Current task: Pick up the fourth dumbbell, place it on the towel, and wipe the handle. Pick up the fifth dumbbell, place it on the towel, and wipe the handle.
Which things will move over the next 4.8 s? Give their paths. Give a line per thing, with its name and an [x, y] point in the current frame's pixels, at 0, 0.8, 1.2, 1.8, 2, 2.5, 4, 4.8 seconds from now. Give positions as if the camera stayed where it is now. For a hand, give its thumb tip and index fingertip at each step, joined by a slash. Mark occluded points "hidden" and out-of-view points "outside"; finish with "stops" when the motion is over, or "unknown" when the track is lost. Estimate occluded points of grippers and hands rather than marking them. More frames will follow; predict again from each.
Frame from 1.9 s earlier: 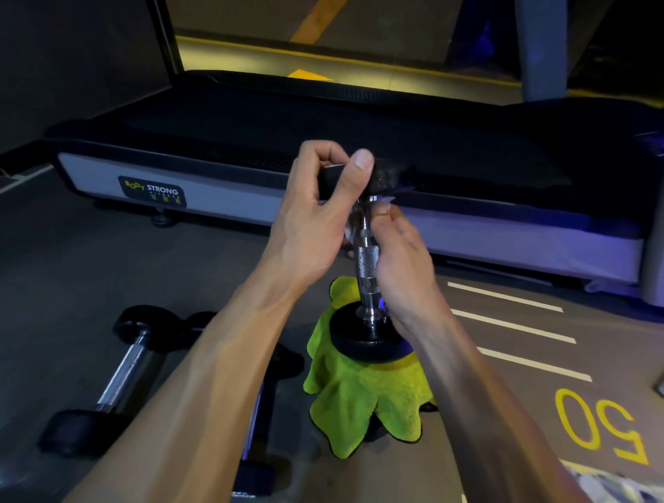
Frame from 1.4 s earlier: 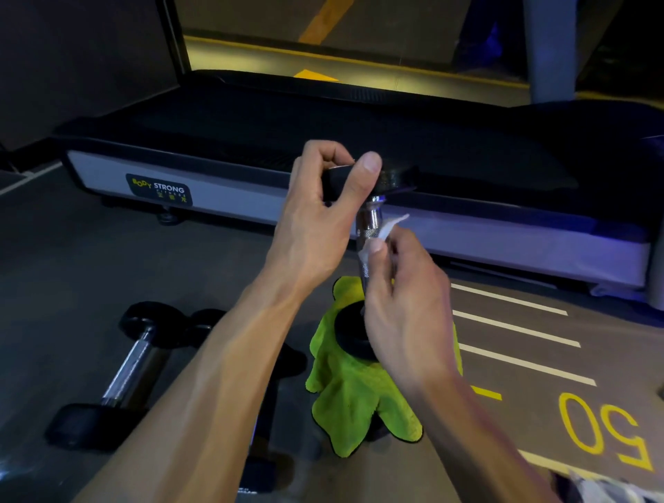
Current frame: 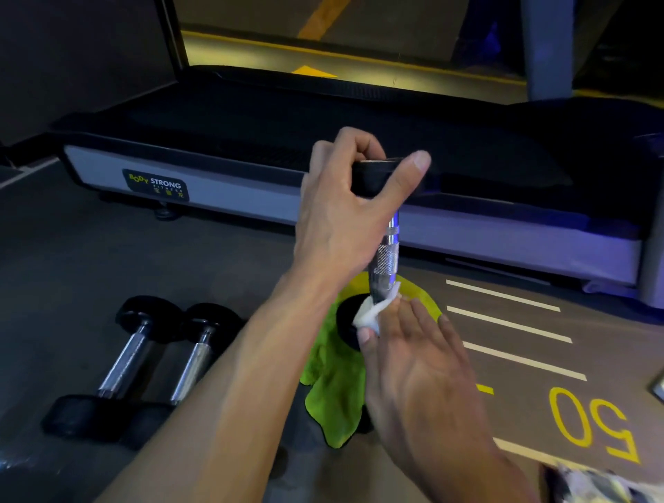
black dumbbell with chrome handle: [384, 257] [400, 260] [382, 252] [349, 278] [253, 334] outside outside hidden
black dumbbell with chrome handle: hidden hidden hidden outside outside outside outside [396, 269]
white wet wipe: [375, 310] [390, 291] [385, 270] [373, 315] [283, 382] outside [275, 422] [434, 325]
left hand: [425, 154]/[384, 165] [437, 161]/[377, 174] [391, 155]/[360, 169] [369, 253]/[368, 261] [269, 306]/[266, 332] outside [3, 408]/[33, 403] [399, 221]/[380, 201]
right hand: [372, 334]/[387, 327] [368, 292]/[385, 298] [361, 276]/[371, 285] [348, 316]/[343, 329] [277, 363]/[242, 377] outside [287, 417]/[276, 408] [441, 324]/[429, 330]

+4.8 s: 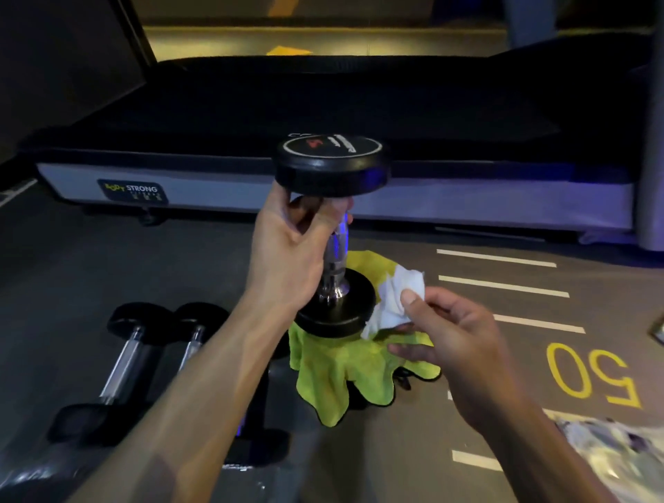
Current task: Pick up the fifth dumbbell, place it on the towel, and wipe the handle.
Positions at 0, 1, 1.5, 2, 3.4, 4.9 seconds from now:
black dumbbell with chrome handle: [334, 247] [322, 233] [317, 227] [315, 227] [313, 229] [296, 221]
white wet wipe: [396, 299] [401, 277] [364, 266] [329, 277] [352, 287] [324, 237]
left hand: [344, 197]/[326, 179] [343, 186]/[262, 129] [347, 184]/[305, 129] [347, 181]/[306, 129] [348, 182]/[304, 128] [304, 131]/[306, 128]
right hand: [403, 297]/[392, 305] [408, 269]/[411, 264] [349, 267]/[353, 262] [326, 278]/[315, 276] [332, 283]/[330, 285] [324, 249]/[313, 245]

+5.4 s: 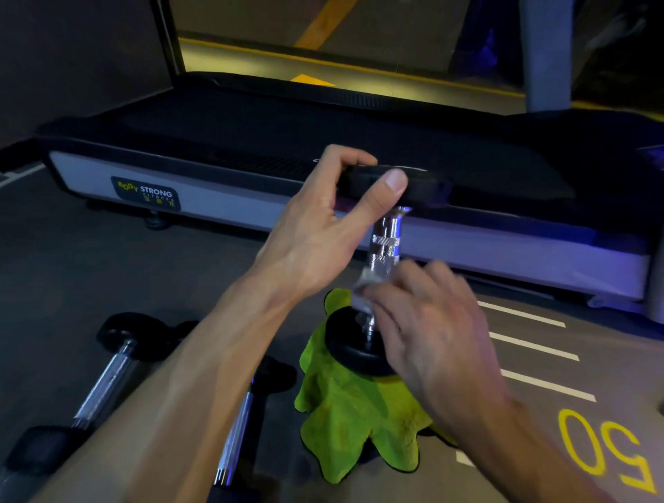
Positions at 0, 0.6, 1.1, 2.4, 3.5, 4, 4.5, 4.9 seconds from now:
white wet wipe: [368, 285] [391, 227] [391, 216] [390, 211] [400, 240] [401, 225] [380, 318] [405, 315]
left hand: [396, 172]/[379, 167] [397, 169]/[379, 163] [368, 149]/[379, 169] [366, 150]/[371, 174] [375, 157]/[381, 174] [376, 157]/[381, 172] [410, 172]/[384, 171] [397, 180]/[384, 174]
right hand: [373, 302]/[361, 293] [395, 255]/[389, 244] [376, 263]/[377, 214] [376, 267]/[386, 214] [385, 297]/[387, 239] [388, 287]/[392, 231] [369, 331]/[363, 333] [395, 337]/[399, 346]

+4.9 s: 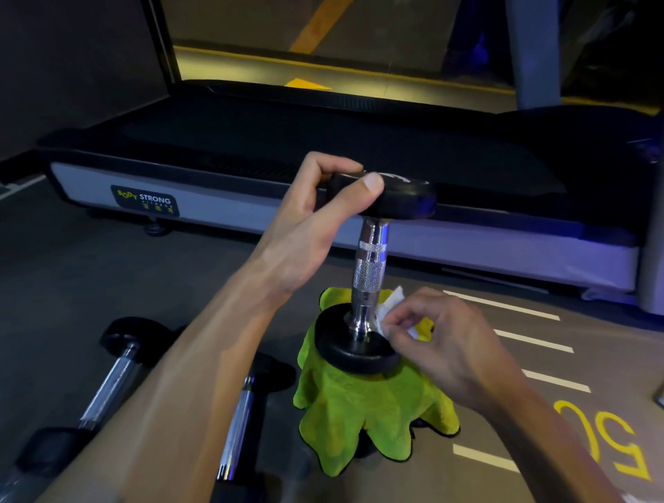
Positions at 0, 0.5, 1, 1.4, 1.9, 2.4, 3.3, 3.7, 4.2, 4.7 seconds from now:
black dumbbell with chrome handle: [368, 273] [363, 282] [361, 281] [357, 284] [336, 274] [336, 272] [350, 270] [355, 268] [363, 267] [362, 271]
white wet wipe: [392, 310] [378, 326] [353, 328] [384, 327] [374, 316] [352, 243] [361, 259] [356, 237] [395, 216] [332, 216]
left hand: [376, 182]/[366, 177] [387, 204]/[360, 178] [379, 201]/[356, 177] [378, 203]/[363, 179] [318, 193]/[330, 179] [325, 178]/[330, 174] [365, 170]/[342, 172] [371, 173]/[349, 170] [377, 172]/[353, 170] [387, 180]/[359, 176]
right hand: [384, 331]/[387, 339] [366, 339]/[368, 341] [339, 335]/[342, 340] [370, 329]/[368, 334] [353, 315]/[358, 319] [355, 253]/[355, 255] [371, 306]/[356, 280] [364, 253]/[348, 225] [391, 219]/[400, 207] [363, 248]/[351, 239]

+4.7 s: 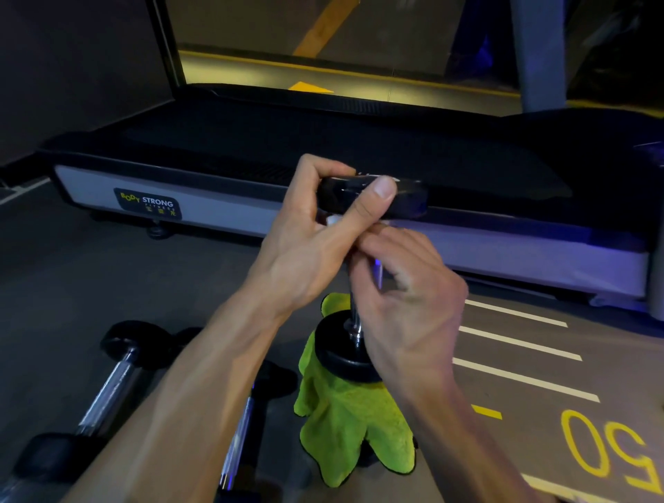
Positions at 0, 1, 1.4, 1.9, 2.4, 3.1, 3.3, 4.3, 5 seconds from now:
black dumbbell with chrome handle: [364, 278] [340, 287] [341, 298] [338, 335] [362, 339] [425, 302] [420, 301] [401, 283] [399, 282]
white wet wipe: [334, 221] [331, 328] [378, 330] [353, 353] [361, 343] [424, 351] [428, 345] [415, 331] [435, 322]
left hand: [390, 185]/[362, 181] [329, 194]/[333, 180] [348, 228]/[332, 188] [355, 290]/[338, 219] [410, 295]/[360, 211] [481, 241]/[448, 193] [458, 220]/[435, 194] [436, 191]/[414, 184] [429, 189]/[411, 184]
right hand: [365, 254]/[354, 245] [326, 335]/[326, 337] [369, 341]/[371, 346] [346, 378]/[340, 373] [353, 423]/[351, 368] [440, 372]/[417, 365] [416, 341]/[411, 337] [392, 345]/[412, 345] [426, 320]/[436, 333]

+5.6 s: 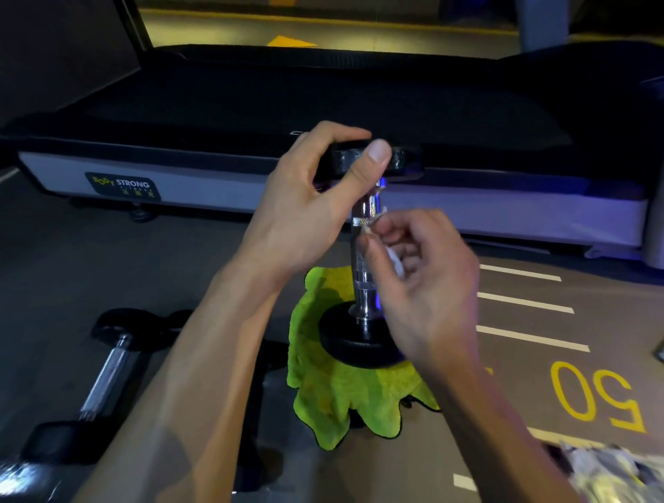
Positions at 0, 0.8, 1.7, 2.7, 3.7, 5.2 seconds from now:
black dumbbell with chrome handle: [367, 256] [367, 257] [362, 257] [360, 268] [364, 266] [371, 275]
white wet wipe: [384, 247] [373, 200] [375, 221] [352, 219] [370, 207] [376, 229]
left hand: [380, 147]/[374, 145] [348, 126]/[371, 143] [344, 135]/[367, 145] [337, 146]/[355, 144] [360, 149]/[377, 142] [379, 156]/[388, 147]
right hand: [367, 247]/[373, 242] [369, 194]/[388, 197] [392, 188]/[380, 197] [390, 232]/[371, 205] [334, 206]/[350, 188] [336, 241]/[332, 249]

